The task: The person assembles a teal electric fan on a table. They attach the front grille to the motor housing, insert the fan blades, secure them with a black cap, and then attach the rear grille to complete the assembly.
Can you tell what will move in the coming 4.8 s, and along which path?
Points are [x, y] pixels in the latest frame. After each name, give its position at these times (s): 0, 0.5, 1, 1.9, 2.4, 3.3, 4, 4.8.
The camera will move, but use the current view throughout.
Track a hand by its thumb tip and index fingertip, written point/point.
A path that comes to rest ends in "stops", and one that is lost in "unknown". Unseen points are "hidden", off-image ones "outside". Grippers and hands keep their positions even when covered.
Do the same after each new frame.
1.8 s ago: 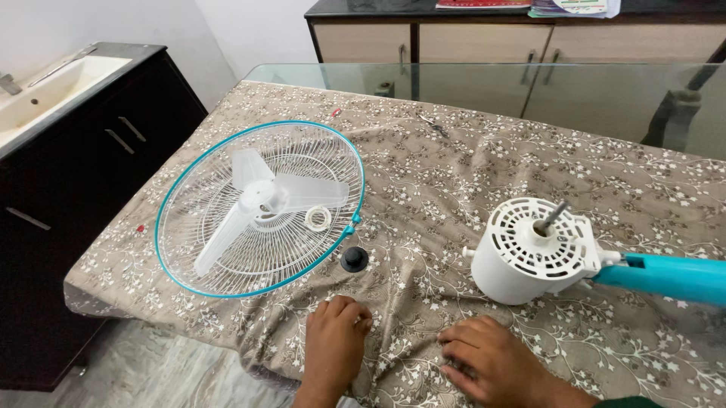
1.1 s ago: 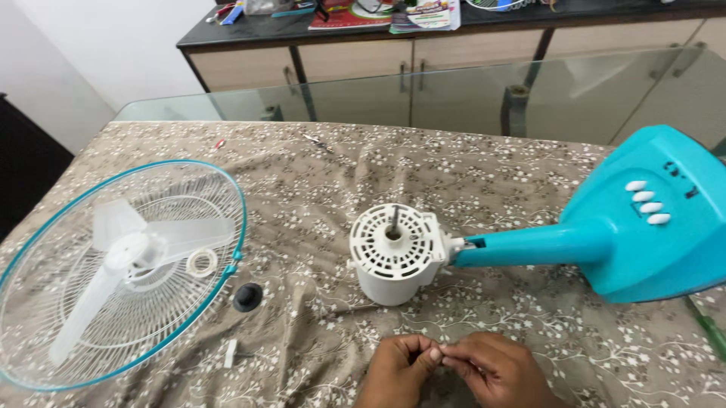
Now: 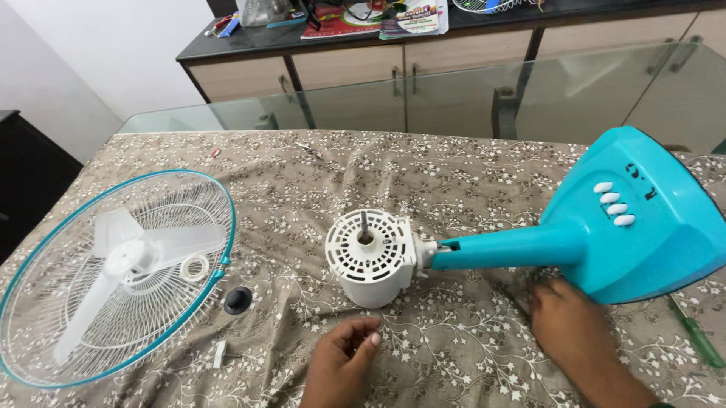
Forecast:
teal-rimmed wire fan grille: [125, 270] [125, 270] [125, 276] [102, 265] [190, 205] [356, 167] [335, 175] [221, 215]
translucent white three-blade fan propeller: [127, 258] [127, 258] [127, 258] [94, 256] [165, 198] [335, 147] [309, 148] outside
white plastic lock nut ring: [194, 269] [194, 269] [194, 269] [162, 258] [242, 230] [399, 226] [390, 235] [281, 277]
left hand: [378, 340]/[379, 326] [244, 333]/[234, 325] [179, 328]/[180, 325] [160, 318]/[131, 314] [211, 319]/[180, 324] [334, 356]/[304, 298] [217, 202]/[203, 141] [5, 357]/outside
right hand: [538, 302]/[538, 300] [463, 345]/[461, 324] [422, 380]/[419, 371] [418, 383]/[417, 375] [442, 340]/[439, 324] [518, 224]/[481, 197] [495, 237]/[457, 194] [369, 278]/[352, 230]

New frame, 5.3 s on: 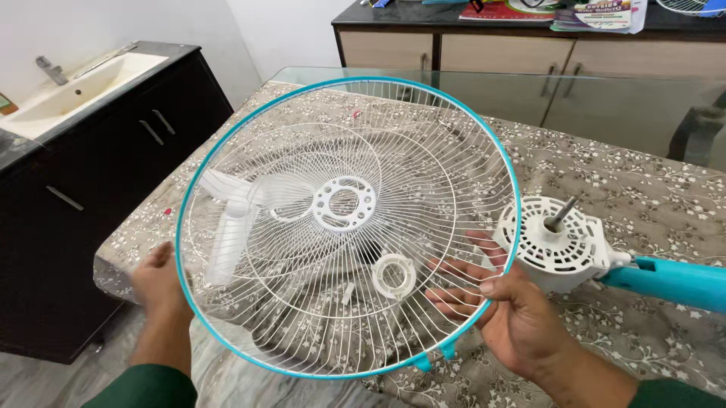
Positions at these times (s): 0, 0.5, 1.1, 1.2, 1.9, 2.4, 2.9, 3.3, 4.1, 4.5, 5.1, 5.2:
teal-rimmed wire fan grille: [345, 215] [350, 224] [372, 219] [375, 216] [406, 185] [553, 204] [556, 227] [555, 220] [529, 213] [548, 206] [558, 196] [558, 196]
white plastic lock nut ring: [394, 275] [388, 290] [211, 200] [211, 214] [225, 230] [234, 241] stops
teal fan stand with white motor housing: [664, 281] [664, 281] [664, 281] [664, 281] [664, 281] [664, 281] [664, 281] [664, 281] [716, 252] [722, 246] [706, 249] [706, 249]
left hand: [175, 252]/[168, 247] [370, 318]/[408, 280] [234, 203]/[207, 184] [228, 220]/[203, 208] [199, 171]/[251, 141] [343, 162]/[376, 135] [357, 186]/[388, 170] [378, 217]/[413, 198] [463, 228]/[462, 223] [467, 222]/[468, 218] [371, 177]/[368, 167] [340, 156]/[332, 146]
right hand: [486, 284]/[469, 234] [464, 311]/[463, 254] [478, 306]/[480, 247] [483, 300]/[486, 249] [597, 291]/[562, 220] outside/[725, 249] outside/[720, 278] outside [679, 274]/[708, 227] [692, 259]/[714, 228] outside outside

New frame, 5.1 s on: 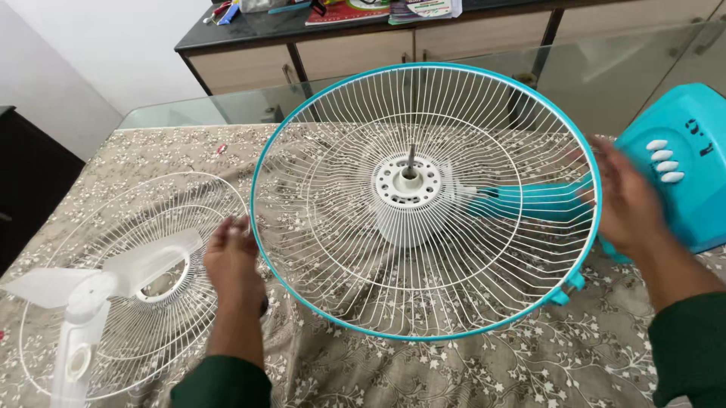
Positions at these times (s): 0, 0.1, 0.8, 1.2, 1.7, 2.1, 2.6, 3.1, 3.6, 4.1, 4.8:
teal-rimmed wire fan grille: [413, 193] [413, 193] [416, 186] [414, 189] [420, 195] [417, 192] [427, 184] [432, 181] [433, 180] [430, 181] [420, 188]
translucent white three-blade fan propeller: [92, 292] [92, 292] [92, 292] [92, 292] [92, 292] [92, 292] [92, 292] [92, 292] [92, 292] [153, 266] [141, 260]
white plastic lock nut ring: [78, 362] [78, 362] [78, 362] [78, 362] [78, 362] [78, 362] [78, 362] [78, 362] [105, 331] [127, 306] [261, 232]
left hand: [237, 224]/[232, 214] [186, 216]/[174, 208] [410, 173]/[421, 139] [411, 176]/[420, 155] [408, 180]/[416, 152] [345, 203]/[338, 179] [215, 310]/[206, 304] [216, 318]/[208, 312] [139, 331]/[64, 314] [161, 294]/[129, 307] [146, 167]/[170, 163]
right hand: [569, 190]/[584, 141] [618, 157]/[635, 123] [553, 190]/[569, 136] [557, 199]/[562, 139] [437, 243]/[425, 170] [439, 249]/[428, 167] [436, 244]/[427, 167] [444, 236]/[445, 168] [448, 234]/[450, 170] [444, 236]/[445, 170] [433, 245]/[429, 164]

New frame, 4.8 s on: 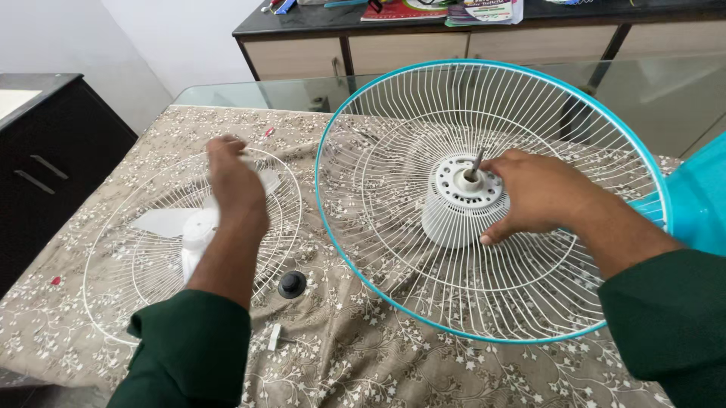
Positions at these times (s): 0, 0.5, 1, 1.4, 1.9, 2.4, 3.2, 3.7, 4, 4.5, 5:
white plastic lock nut ring: [328, 210] [496, 145] [468, 165] [469, 173] [472, 176] [472, 179] stops
left hand: [223, 138]/[241, 137] [497, 151]/[495, 136] [462, 228]/[478, 197] [456, 198]/[442, 172] [458, 183]/[455, 168] [451, 186]/[457, 174] [453, 210]/[449, 176] [458, 192]/[448, 175] [451, 189]/[449, 170] [464, 223]/[449, 176] [463, 225]/[447, 175]
right hand: [487, 248]/[489, 168] [486, 247]/[494, 166] [487, 249]/[490, 157] [490, 249]/[486, 158] [483, 199]/[493, 172] [480, 193]/[485, 160] [487, 210]/[496, 179] [479, 207]/[477, 150] [482, 211]/[483, 154] [483, 209]/[497, 171] [484, 214]/[496, 184]

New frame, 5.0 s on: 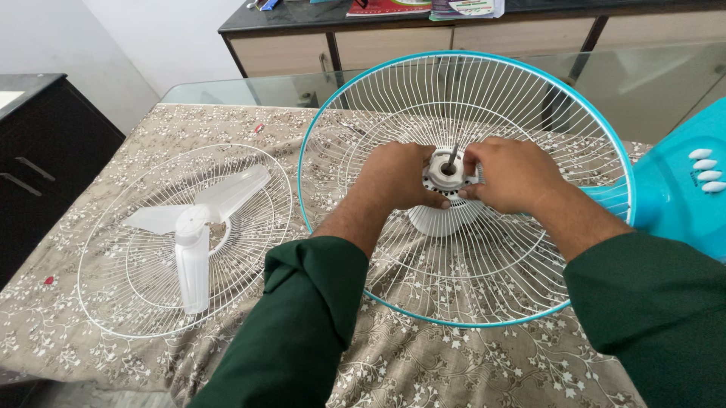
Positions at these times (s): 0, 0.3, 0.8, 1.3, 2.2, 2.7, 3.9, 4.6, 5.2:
left hand: [443, 215]/[428, 167] [443, 214]/[429, 171] [442, 224]/[420, 154] [445, 223]/[415, 162] [447, 224]/[419, 154] [448, 226]/[420, 153] [448, 225]/[418, 152] [450, 226]/[422, 161] [449, 223]/[417, 163]
right hand: [464, 204]/[476, 175] [467, 204]/[478, 178] [469, 189]/[439, 153] [450, 195]/[474, 190] [457, 196]/[462, 170] [463, 185]/[439, 151] [450, 195]/[469, 172] [452, 195]/[412, 133] [445, 198]/[454, 172]

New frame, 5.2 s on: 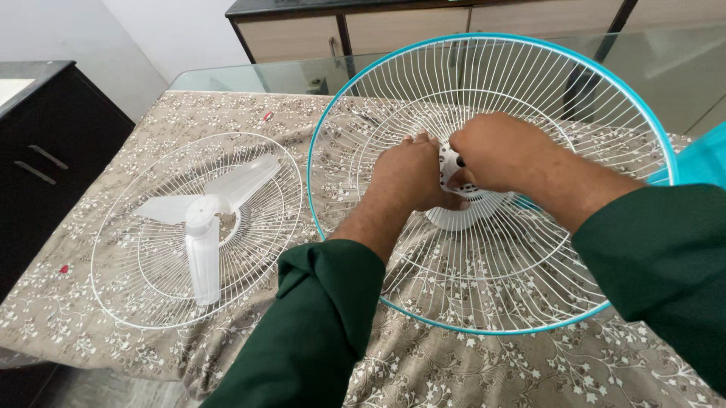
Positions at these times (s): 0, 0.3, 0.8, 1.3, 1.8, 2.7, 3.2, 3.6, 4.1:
teal-rimmed wire fan grille: [474, 176] [471, 183] [464, 207] [464, 212] stops
white plastic lock nut ring: [458, 167] [456, 171] [453, 207] [452, 216] stops
teal fan stand with white motor housing: [664, 184] [664, 184] [609, 219] [617, 232] [605, 234] [545, 228] [545, 228] [612, 227] [598, 230]
left hand: [462, 219]/[429, 155] [460, 224]/[427, 150] [450, 253]/[422, 172] [449, 256]/[421, 195] [451, 260]/[421, 207] [337, 282]/[344, 237] [336, 279]/[348, 238] stops
right hand: [459, 193]/[469, 165] [459, 191]/[463, 160] [459, 228]/[451, 188] [472, 231]/[439, 198] [441, 248]/[478, 220] [470, 230]/[429, 207] [472, 225]/[433, 204] [458, 250]/[474, 218] [433, 245]/[477, 232]

